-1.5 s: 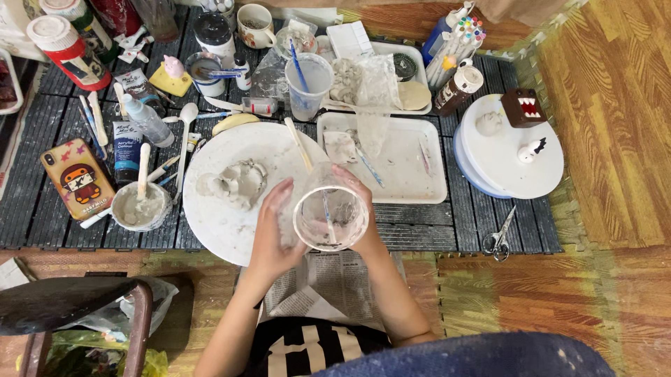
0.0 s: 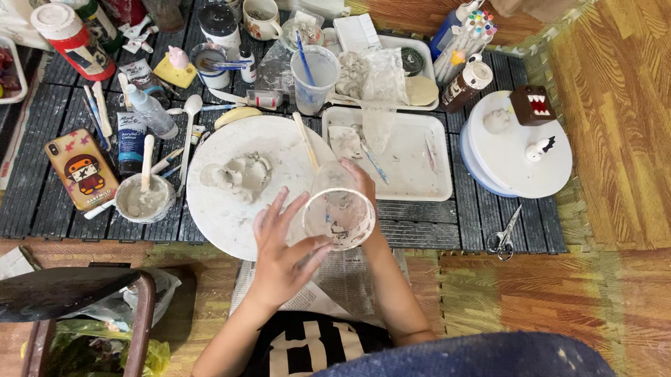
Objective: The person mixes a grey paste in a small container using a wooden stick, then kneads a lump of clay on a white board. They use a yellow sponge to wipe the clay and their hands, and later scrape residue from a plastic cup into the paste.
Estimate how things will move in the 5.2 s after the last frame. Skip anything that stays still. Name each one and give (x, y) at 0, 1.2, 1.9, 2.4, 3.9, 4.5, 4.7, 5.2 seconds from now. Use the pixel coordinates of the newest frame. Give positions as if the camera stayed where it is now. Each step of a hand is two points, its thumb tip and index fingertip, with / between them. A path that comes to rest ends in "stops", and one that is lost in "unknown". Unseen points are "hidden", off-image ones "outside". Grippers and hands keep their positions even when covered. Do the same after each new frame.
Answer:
clear plastic cup with clay residue: (338, 209) (346, 207) (341, 207) (334, 185) (160, 151) (134, 168) (131, 175) (125, 176)
blue and white sculpting tool: (328, 215) (324, 207) (319, 208) (285, 212) (200, 238) (191, 224) (201, 229) (206, 229)
left hand: (332, 251)/(327, 240) (333, 207)/(327, 201) (318, 210)/(308, 213) (252, 232)/(248, 232) (168, 253)/(173, 251) (134, 236)/(141, 226) (152, 237)/(157, 230) (158, 240)/(165, 232)
right hand: (322, 194)/(346, 161) (326, 202)/(352, 164) (327, 197)/(354, 164) (344, 181)/(361, 154) (217, 137)/(170, 106) (187, 137)/(129, 126) (176, 139)/(114, 134) (169, 138)/(101, 142)

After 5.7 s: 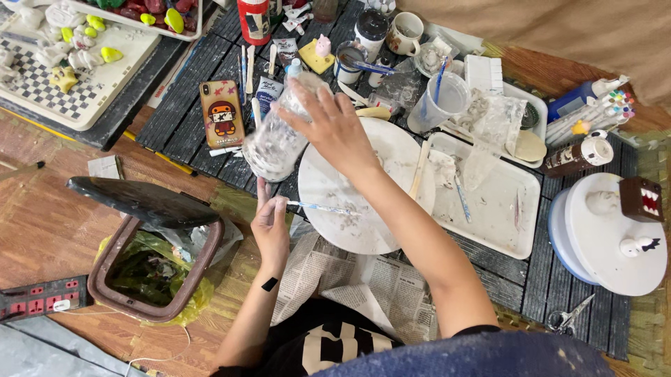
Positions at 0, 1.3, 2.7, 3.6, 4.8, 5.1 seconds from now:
clear plastic cup with clay residue: (283, 130) (443, 206) (453, 181) (423, 204) (468, 210) (446, 206)
blue and white sculpting tool: (318, 207) (345, 231) (358, 241) (356, 240) (363, 202) (365, 201)
left hand: (282, 201)/(287, 195) (320, 215)/(324, 215) (348, 219)/(348, 219) (346, 218)/(347, 218) (358, 231)/(353, 217) (411, 246)/(402, 192)
right hand: (320, 117)/(277, 104) (419, 198)/(455, 171) (429, 207)/(464, 176) (417, 206)/(443, 184) (437, 219)/(466, 200) (421, 216)/(426, 205)

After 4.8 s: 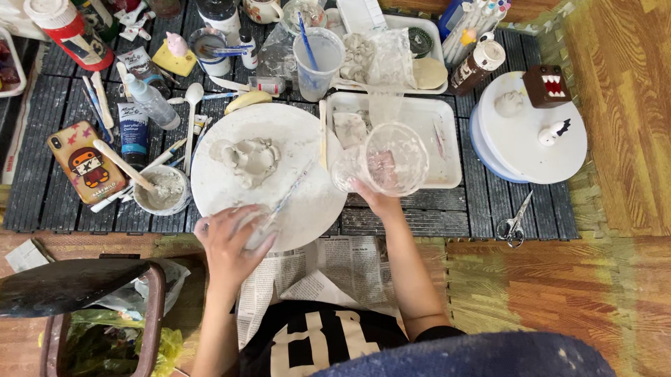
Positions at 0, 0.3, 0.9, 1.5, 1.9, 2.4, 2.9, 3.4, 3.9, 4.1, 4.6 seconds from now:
clear plastic cup with clay residue: (382, 163) (360, 167) (349, 182) (336, 223) (329, 224) (324, 221) (118, 204) (75, 191) (76, 185) (79, 184) (86, 195)
left hand: (272, 235)/(259, 225) (326, 229)/(293, 182) (331, 218)/(311, 185) (325, 210)/(314, 181) (314, 208)/(306, 181) (310, 214)/(294, 182) (112, 214)/(54, 203) outside/(8, 188) (4, 184)/(26, 164) outside/(25, 169) (0, 224)/(12, 199)
right hand: (356, 184)/(378, 153) (340, 188)/(344, 173) (330, 213)/(333, 155) (312, 242)/(315, 183) (305, 244)/(305, 184) (302, 240)/(301, 181) (275, 211)/(296, 163) (297, 189)/(312, 163) (301, 187)/(309, 166) stops

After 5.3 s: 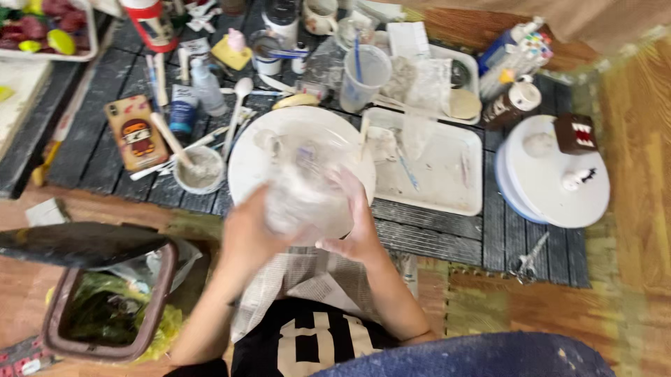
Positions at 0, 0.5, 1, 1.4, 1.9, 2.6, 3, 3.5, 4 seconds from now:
clear plastic cup with clay residue: (302, 188) (499, 166) (468, 153) stops
blue and white sculpting tool: (315, 193) (315, 193) (315, 193) (303, 207) (427, 197) (401, 212) (420, 208) (371, 221) (375, 223)
small container of grey paste: (199, 170) (199, 170) (193, 177) (186, 191) (323, 208) (344, 202) stops
wooden mixing stick: (172, 141) (172, 141) (172, 141) (152, 160) (324, 171) (343, 166) (343, 166) (343, 166) (341, 172)
left hand: (306, 227)/(269, 181) (230, 187)/(186, 169) (224, 186)/(151, 170) (220, 192)/(163, 177) (338, 233)/(306, 185) (343, 211)/(346, 198) (339, 205)/(340, 197) (352, 234)/(327, 177) (342, 183)/(340, 162)
right hand: (316, 241)/(343, 172) (459, 171)/(517, 170) (445, 180)/(507, 199) (320, 213)/(304, 203) (431, 197)/(434, 191) (409, 212)/(419, 208) (426, 209)/(434, 206) (375, 219)/(383, 216) (377, 218)/(384, 214)

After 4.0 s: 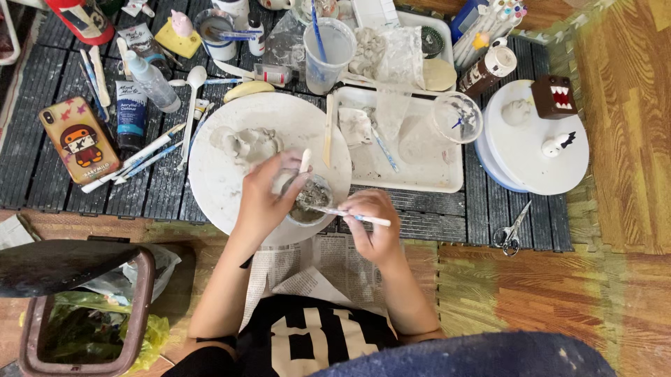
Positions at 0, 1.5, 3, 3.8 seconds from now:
blue and white sculpting tool: (349, 215) (345, 196) (340, 212) (335, 204)
wooden mixing stick: (304, 168) (290, 202) (286, 197) (284, 199)
left hand: (307, 178)/(302, 157) (300, 205)/(298, 193) (290, 198)/(290, 188) (291, 199)/(290, 188)
right hand: (348, 212)/(354, 208) (341, 194)/(343, 191) (329, 212)/(332, 211) (321, 203)/(325, 197)

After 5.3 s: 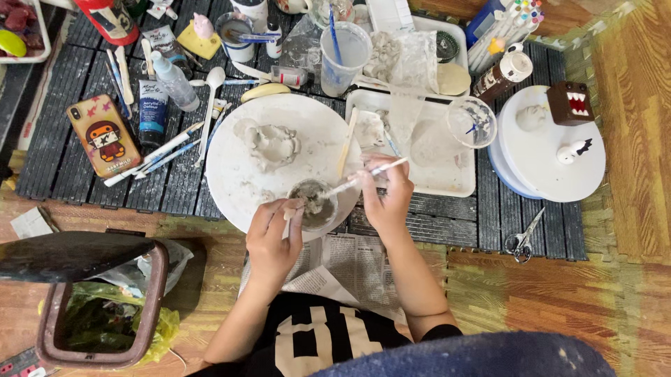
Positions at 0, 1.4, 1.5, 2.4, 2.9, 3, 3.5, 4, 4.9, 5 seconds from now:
blue and white sculpting tool: (363, 177) (345, 179) (356, 172) (364, 184) (360, 191) (343, 197) (357, 206) (353, 210) (357, 211) (364, 215)
wooden mixing stick: (297, 204) (297, 213) (298, 213) (283, 225) (281, 212) (282, 214) (279, 215) (281, 218) (278, 208) (278, 204)
left hand: (297, 210)/(295, 201) (302, 213)/(303, 204) (302, 215)/(304, 204) (302, 221)/(303, 219) (291, 211)/(284, 207) (292, 213)/(283, 208) (289, 214)/(280, 210) (296, 215)/(285, 213) (288, 198)/(273, 202) (279, 190)/(269, 193)
right hand: (357, 173)/(362, 172) (341, 176)/(347, 175) (350, 171)/(357, 169) (356, 177)/(363, 179) (343, 188)/(353, 187) (334, 192)/(346, 191) (350, 202)/(358, 203) (351, 203)/(359, 207) (351, 206)/(358, 205) (356, 208)/(363, 207)

